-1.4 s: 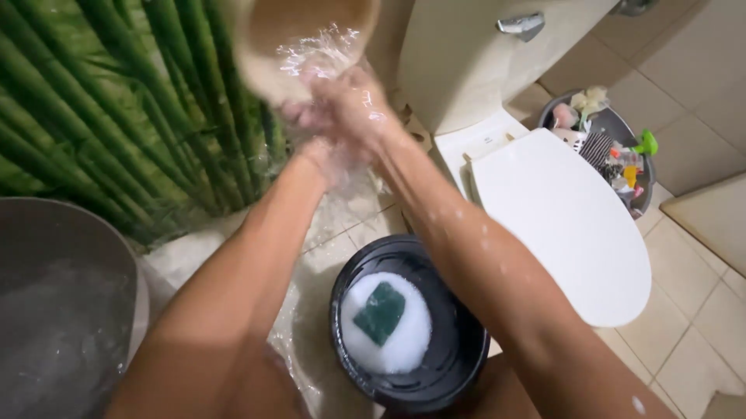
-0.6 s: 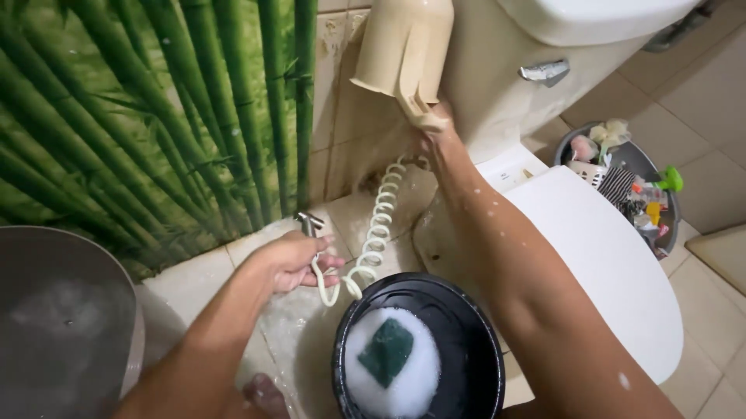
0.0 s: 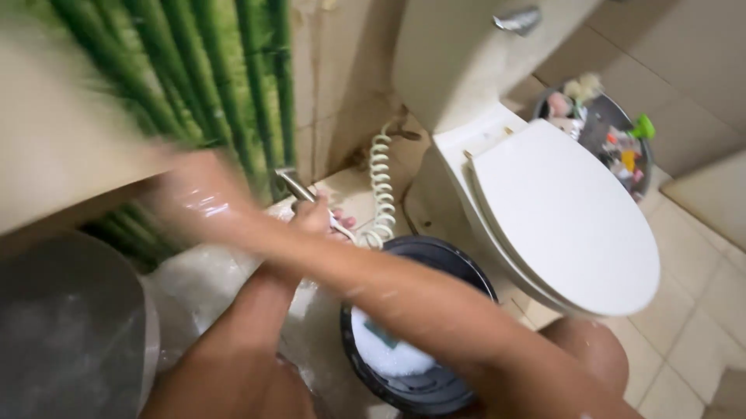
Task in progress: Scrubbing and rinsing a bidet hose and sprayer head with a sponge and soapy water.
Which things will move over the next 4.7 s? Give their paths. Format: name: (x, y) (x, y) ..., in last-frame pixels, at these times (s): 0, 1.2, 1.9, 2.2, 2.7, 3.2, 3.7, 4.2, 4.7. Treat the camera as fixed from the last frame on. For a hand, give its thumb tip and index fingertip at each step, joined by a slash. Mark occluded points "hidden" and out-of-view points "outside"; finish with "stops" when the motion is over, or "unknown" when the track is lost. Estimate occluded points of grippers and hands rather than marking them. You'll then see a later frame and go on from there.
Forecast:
steel bidet sprayer with coiled white hose: (301, 192) (487, 178) (503, 173) (484, 172) (472, 166) (477, 173) (480, 176) (468, 186) (472, 180)
left hand: (325, 192)/(331, 203) (458, 216)/(438, 195) (475, 195)/(472, 203) (460, 185)/(470, 203) (467, 202)/(443, 192) (466, 209)/(444, 188) (468, 210)/(446, 190) (374, 152)/(387, 168) (369, 151)/(388, 168)
right hand: (156, 189)/(153, 183) (470, 186)/(439, 187) (504, 185)/(452, 169) (493, 186)/(454, 167) (477, 181)/(454, 168) (481, 174)/(464, 162) (504, 169)/(463, 159) (497, 171)/(447, 186) (496, 169)/(458, 187)

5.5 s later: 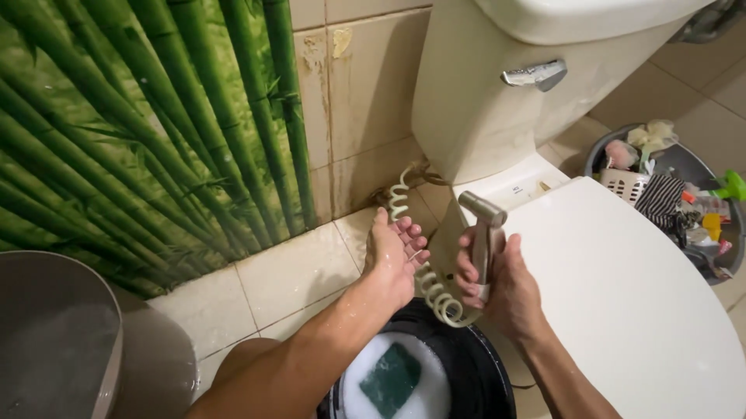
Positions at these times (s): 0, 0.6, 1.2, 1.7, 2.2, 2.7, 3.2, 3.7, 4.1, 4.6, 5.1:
steel bidet sprayer with coiled white hose: (485, 244) (486, 247) (479, 231) (466, 223) (457, 217) (455, 220) (467, 228) (437, 202) (433, 199) (447, 206) (457, 221)
green scouring pad: (390, 379) (390, 379) (390, 379) (390, 379) (390, 379) (390, 379) (390, 379) (394, 360) hidden hidden hidden
dark gray mesh scrubber: hidden hidden hidden hidden hidden hidden hidden hidden hidden (391, 360) (444, 345)
left hand: (380, 211)/(407, 224) (380, 212)/(410, 224) (408, 217)/(431, 230) (480, 237)/(475, 226) (437, 202)/(465, 244) (440, 206)/(457, 243) (466, 242)/(462, 261) (424, 214)/(449, 226) (425, 214)/(449, 220) (430, 217)/(455, 228) (446, 227)/(471, 246)
right hand: (522, 232)/(464, 243) (513, 234)/(470, 257) (506, 232)/(457, 228) (477, 243)/(463, 216) (532, 239)/(511, 229) (471, 287)/(459, 269) (420, 380)/(422, 378) (374, 406)/(383, 412) (392, 377)/(397, 365) (385, 360)/(385, 355) (440, 320)/(442, 314)

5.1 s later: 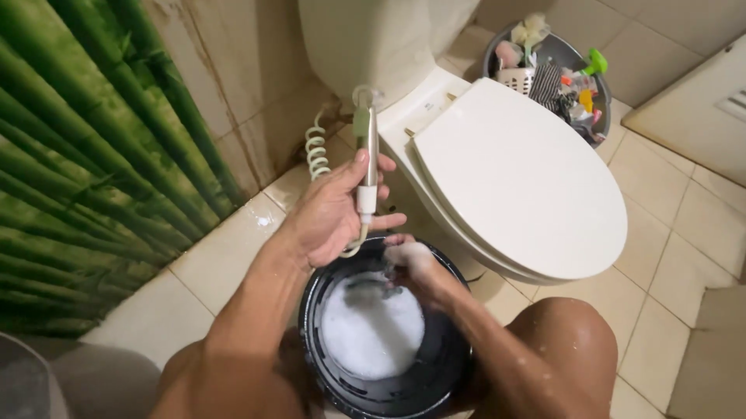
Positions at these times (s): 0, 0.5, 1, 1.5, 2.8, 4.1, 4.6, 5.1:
steel bidet sprayer with coiled white hose: (368, 145) (365, 145) (405, 155) (488, 182) (511, 145) (449, 172) stops
dark gray mesh scrubber: (396, 274) (415, 219) (452, 205) (523, 188) (516, 201) (536, 207) (499, 168) (489, 158)
left hand: (359, 155)/(389, 168) (352, 144)/(381, 160) (395, 165)/(412, 178) (468, 198)/(469, 179) (463, 196)/(474, 169) (449, 186)/(449, 165) (456, 186)/(447, 165) (460, 180)/(445, 167)
right hand: (386, 253)/(387, 247) (411, 211)/(407, 200) (442, 199)/(442, 189) (509, 186)/(519, 168) (501, 183)/(491, 182) (513, 194)/(511, 201) (493, 163)/(494, 156) (493, 152)/(495, 140)

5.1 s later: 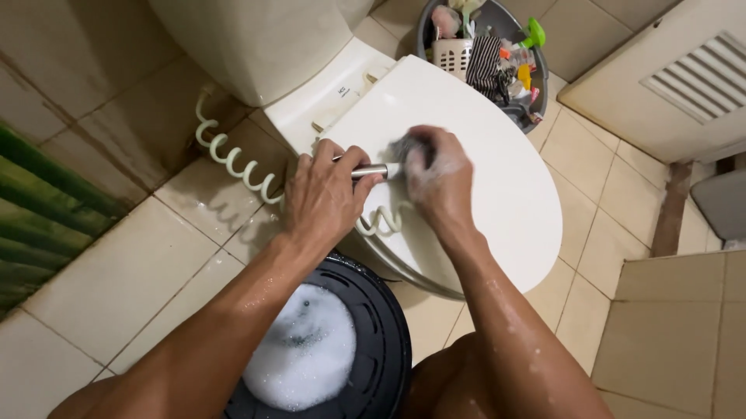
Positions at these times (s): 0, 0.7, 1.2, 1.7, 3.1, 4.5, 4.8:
dark gray mesh scrubber: (410, 151) (392, 166) (386, 160) (396, 158) (391, 157) (394, 164) (382, 167)
right hand: (414, 145)/(417, 130) (386, 156)/(391, 158) (384, 161)/(388, 162) (392, 154)/(396, 159) (385, 151)/(392, 169) (387, 169)/(394, 173) (387, 155)/(389, 172)

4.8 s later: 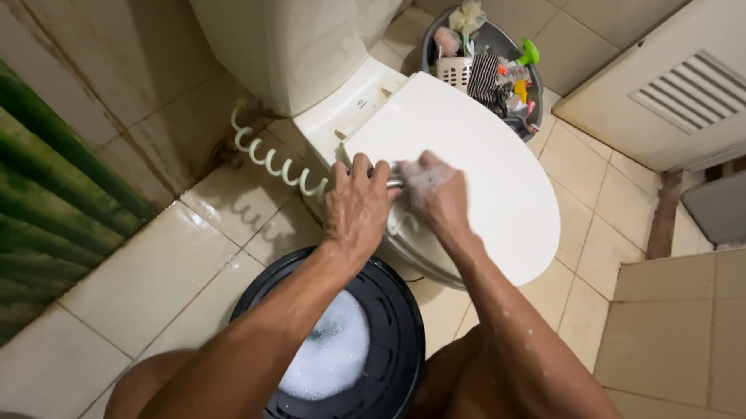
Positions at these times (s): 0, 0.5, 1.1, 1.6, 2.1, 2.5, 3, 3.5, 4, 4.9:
dark gray mesh scrubber: (404, 175) (403, 176) (413, 164) (403, 167) (388, 175) (392, 173) (399, 171) (400, 165) (392, 173) (402, 166)
left hand: (400, 195)/(382, 177) (398, 196)/(380, 179) (387, 189)/(366, 184) (385, 185)/(362, 201) stops

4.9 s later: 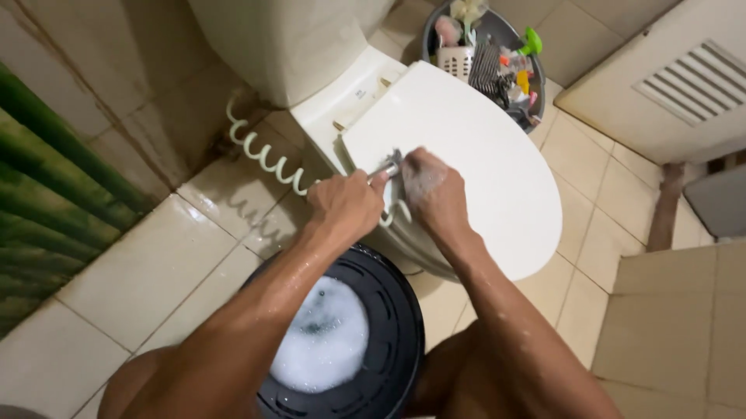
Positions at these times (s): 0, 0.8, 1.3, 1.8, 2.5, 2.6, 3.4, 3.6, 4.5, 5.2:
steel bidet sprayer with coiled white hose: (368, 179) (367, 183) (366, 179) (363, 177) (357, 167) (361, 160) (349, 167) (352, 170) (356, 173) (353, 181)
dark gray mesh scrubber: (400, 162) (393, 170) (399, 169) (396, 155) (398, 151) (398, 149) (396, 143) (389, 148) (391, 155) (377, 168)
left hand: (382, 176)/(361, 199) (381, 186)/(354, 188) (377, 176)/(353, 188) (374, 174)/(349, 186) (357, 164)/(352, 159) (362, 167)/(354, 160) (358, 176)/(347, 175) (358, 178)/(349, 184) (370, 179)/(357, 191) (370, 185)/(353, 184)
right hand: (400, 163)/(400, 171) (397, 163)/(400, 169) (398, 164)/(400, 171) (399, 158)/(400, 165) (401, 150)/(404, 153) (403, 149)/(406, 152) (401, 146)/(404, 149) (392, 149)/(395, 152) (391, 159)/(392, 163) (388, 159)/(386, 170)

